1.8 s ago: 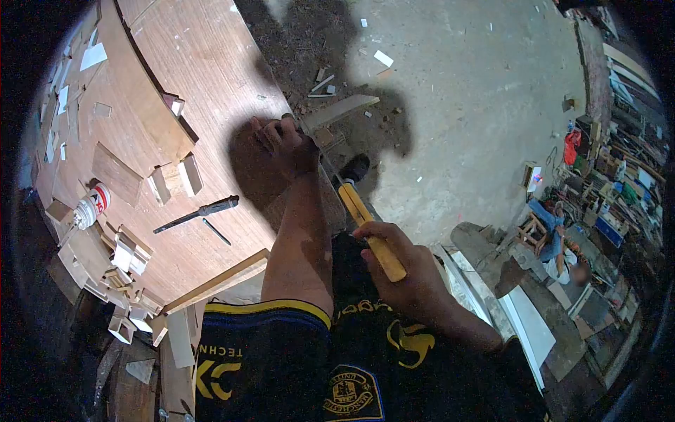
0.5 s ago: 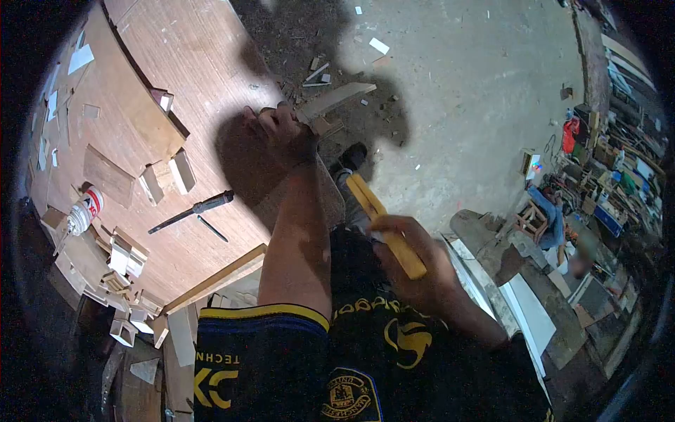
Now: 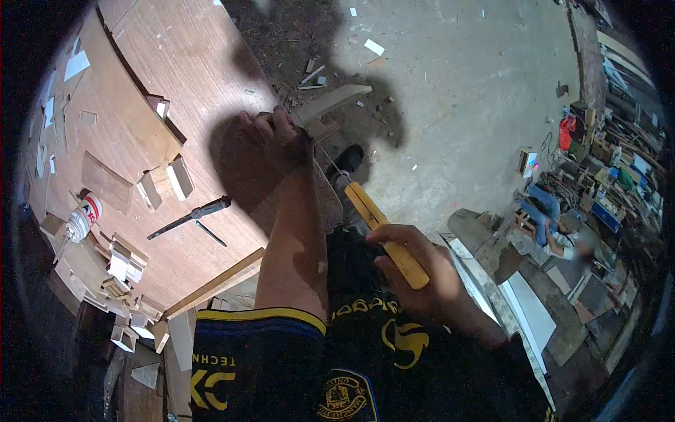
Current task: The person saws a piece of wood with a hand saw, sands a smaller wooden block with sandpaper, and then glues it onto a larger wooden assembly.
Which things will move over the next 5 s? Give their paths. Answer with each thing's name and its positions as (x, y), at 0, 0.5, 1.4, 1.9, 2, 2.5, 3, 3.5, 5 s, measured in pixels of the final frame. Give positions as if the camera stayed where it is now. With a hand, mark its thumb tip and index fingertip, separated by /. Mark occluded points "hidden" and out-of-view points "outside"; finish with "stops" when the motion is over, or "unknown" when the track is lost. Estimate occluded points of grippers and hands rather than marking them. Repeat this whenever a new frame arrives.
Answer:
hand saw with yellow handle: (353, 191) (339, 178) (340, 185) (338, 183) (335, 178) (343, 177) (353, 191) (336, 179) (346, 176)
thin wooden strip with angled end: (319, 105) (316, 105) (320, 110) (318, 104) (316, 102) (318, 103) (321, 101) (316, 103) (326, 127)
left hand: (302, 113)/(283, 118) (300, 117)/(283, 115) (299, 112)/(280, 120) (301, 111)/(279, 119) (300, 112)/(278, 118) (300, 111)/(282, 116) (290, 108)/(284, 114) (291, 111)/(282, 115) (279, 114)/(272, 109)
right hand: (380, 257)/(375, 232) (367, 241)/(363, 217) (363, 247)/(361, 222) (365, 244)/(360, 220) (361, 244)/(356, 219) (371, 243)/(367, 219) (375, 251)/(373, 226) (363, 248)/(360, 223) (368, 222)/(365, 209)

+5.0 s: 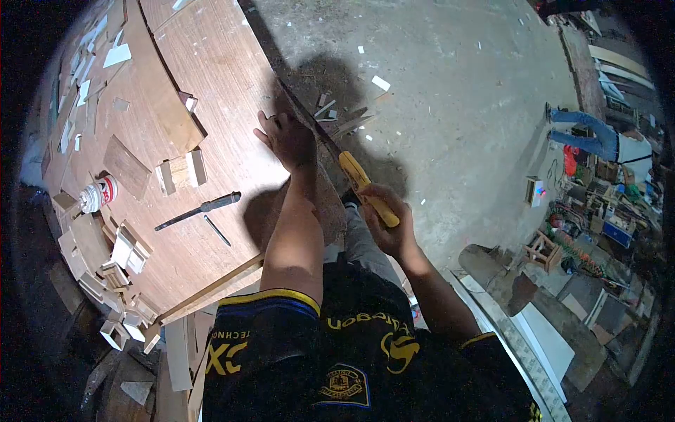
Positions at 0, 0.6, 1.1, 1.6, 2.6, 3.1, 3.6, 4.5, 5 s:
hand saw with yellow handle: (346, 159) (338, 154) (332, 151) (328, 150) (371, 200) (369, 197) (400, 177) (356, 164) (349, 164)
thin wooden strip with angled end: (332, 134) (337, 131) (339, 130) (340, 127) (353, 124) (345, 126) (335, 116) stops
left hand: (292, 120)/(286, 116) (295, 117)/(286, 112) (301, 113)/(286, 108) (282, 121)/(272, 112) (293, 116)/(292, 122) (283, 113)/(280, 117) (296, 111)/(295, 115) (295, 113)/(290, 108) (293, 115)/(288, 109)
right hand: (368, 205)/(364, 190) (358, 200)/(354, 184) (347, 195)/(345, 175) (338, 197)/(340, 176) (386, 263)/(386, 240) (382, 262)/(385, 237) (414, 258)/(423, 238) (381, 217)/(379, 202) (370, 220)/(370, 201)

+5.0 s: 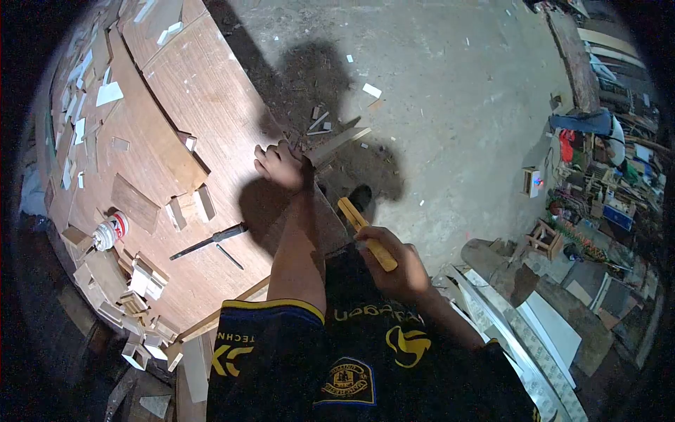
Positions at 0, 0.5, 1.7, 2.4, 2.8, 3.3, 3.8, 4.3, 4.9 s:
hand saw with yellow handle: (344, 204) (342, 208) (335, 198) (329, 186) (330, 191) (336, 193) stops
left hand: (289, 148)/(284, 142) (289, 150)/(281, 145) (310, 148)/(288, 149) (309, 150)/(287, 151) (308, 148)/(291, 147) (307, 147)/(289, 148) (308, 146)/(288, 143) (300, 150)/(289, 144) (313, 148)/(291, 144)
right hand: (366, 251)/(364, 235) (364, 257)/(362, 240) (355, 247)/(351, 225) (349, 239)/(348, 215) (355, 240)/(353, 220) (358, 246)/(354, 222) (359, 242)/(356, 221) stops

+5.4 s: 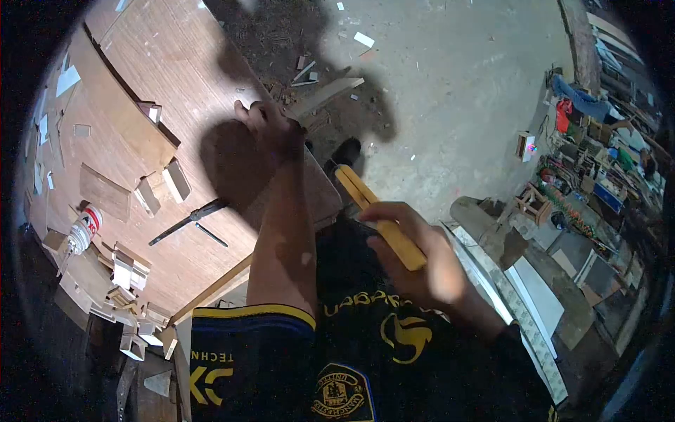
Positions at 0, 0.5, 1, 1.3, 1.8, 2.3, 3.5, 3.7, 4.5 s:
hand saw with yellow handle: (344, 173) (342, 166) (337, 169) (342, 171) (333, 162) (326, 163) (345, 171) (358, 188) (349, 190)
left hand: (295, 103)/(272, 105) (297, 104)/(272, 100) (302, 102)/(271, 98) (281, 105)/(274, 108) (293, 96)/(272, 104) (301, 99)/(270, 107) (296, 100)/(272, 104) (281, 106)/(271, 100) (281, 106)/(274, 101)
right hand: (377, 249)/(369, 219) (373, 236)/(367, 206) (367, 239)/(361, 208) (369, 235)/(364, 204) (365, 228)/(359, 197) (363, 228)/(356, 201) (377, 226)/(372, 213) (380, 234)/(378, 225) (375, 249)/(374, 230)

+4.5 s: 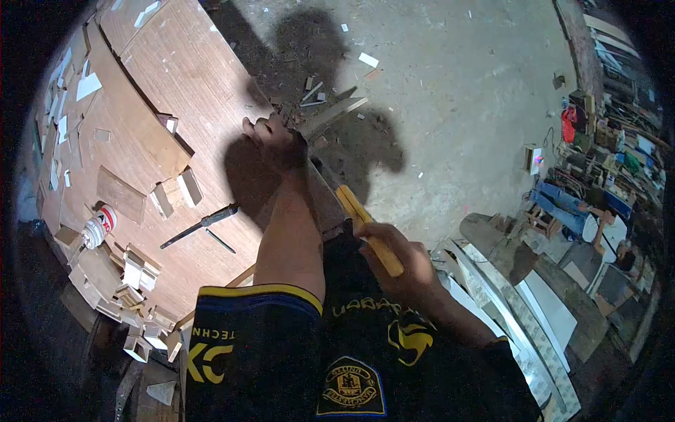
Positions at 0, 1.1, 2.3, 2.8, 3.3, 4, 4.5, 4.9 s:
hand saw with yellow handle: (343, 192) (337, 173) (332, 158) (332, 166) (330, 164) (350, 180) (333, 163) (345, 184)
thin wooden strip with angled end: (321, 121) (316, 116) (312, 109) (310, 112) stops
left hand: (286, 122)/(280, 117) (295, 118)/(279, 117) (295, 117)/(274, 115) (296, 114)/(276, 116) (294, 113)/(279, 118) (305, 111)/(282, 120) (295, 120)/(278, 118) (309, 118)/(272, 110)
right hand: (368, 248)/(366, 229) (360, 233)/(356, 208) (355, 219)/(350, 195) (362, 234)/(354, 206) (360, 223)/(357, 194) (375, 239)/(370, 206) (364, 229)/(359, 203) (375, 244)/(369, 219)

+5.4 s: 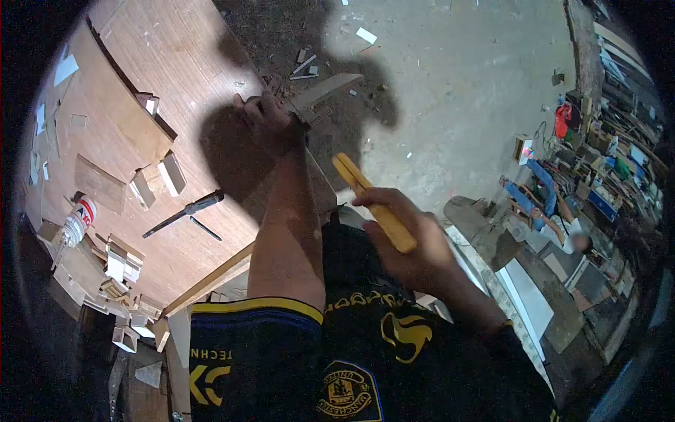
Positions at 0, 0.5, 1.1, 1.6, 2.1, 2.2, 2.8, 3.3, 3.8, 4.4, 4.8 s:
hand saw with yellow handle: (341, 161) (340, 162) (339, 164) (367, 181) (358, 176) (342, 166) (362, 189) (402, 170) (424, 195) (443, 138) (314, 186)
thin wooden strip with angled end: (311, 95) (311, 95) (310, 95) (312, 95) (311, 93) (311, 93) (309, 94) (311, 95) (318, 113) (316, 134) (337, 228)
left hand: (298, 93)/(268, 91) (300, 101)/(273, 103) (283, 95)/(269, 97) (281, 99)/(273, 101) (273, 98)/(268, 91) (273, 101)/(268, 93) (275, 99)/(265, 89) (275, 98)/(271, 93) (245, 118)/(245, 114) (267, 168)/(250, 150) (325, 219)/(312, 207)
right hand: (375, 234)/(368, 207) (374, 237)/(368, 212) (375, 239)/(369, 213) (397, 249)/(390, 225) (390, 246)/(384, 223) (378, 233)/(372, 209) (395, 262)/(387, 238) (411, 228)/(410, 206) (432, 239)/(435, 225) (463, 194)/(462, 181) (375, 213)/(350, 218)

